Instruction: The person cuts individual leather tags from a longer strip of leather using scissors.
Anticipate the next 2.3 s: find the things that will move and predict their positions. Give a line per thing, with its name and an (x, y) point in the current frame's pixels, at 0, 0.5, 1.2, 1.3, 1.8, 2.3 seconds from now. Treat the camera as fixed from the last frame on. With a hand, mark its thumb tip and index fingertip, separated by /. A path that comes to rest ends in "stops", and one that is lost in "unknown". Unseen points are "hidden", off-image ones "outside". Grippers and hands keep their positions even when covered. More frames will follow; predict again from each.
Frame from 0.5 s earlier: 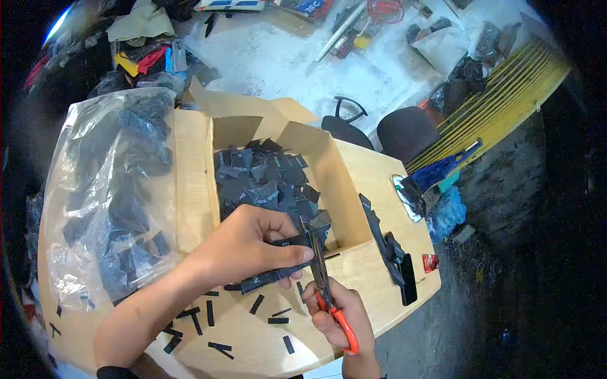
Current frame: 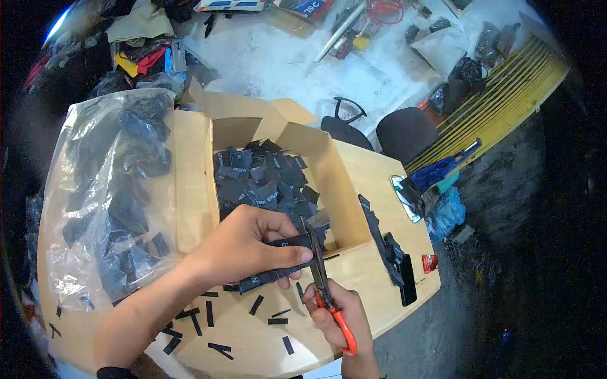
right hand: (301, 312)/(309, 297) (306, 309)/(312, 302) (301, 306)/(316, 303) (302, 305)/(316, 303) (301, 305)/(316, 302) (304, 299)/(315, 298)

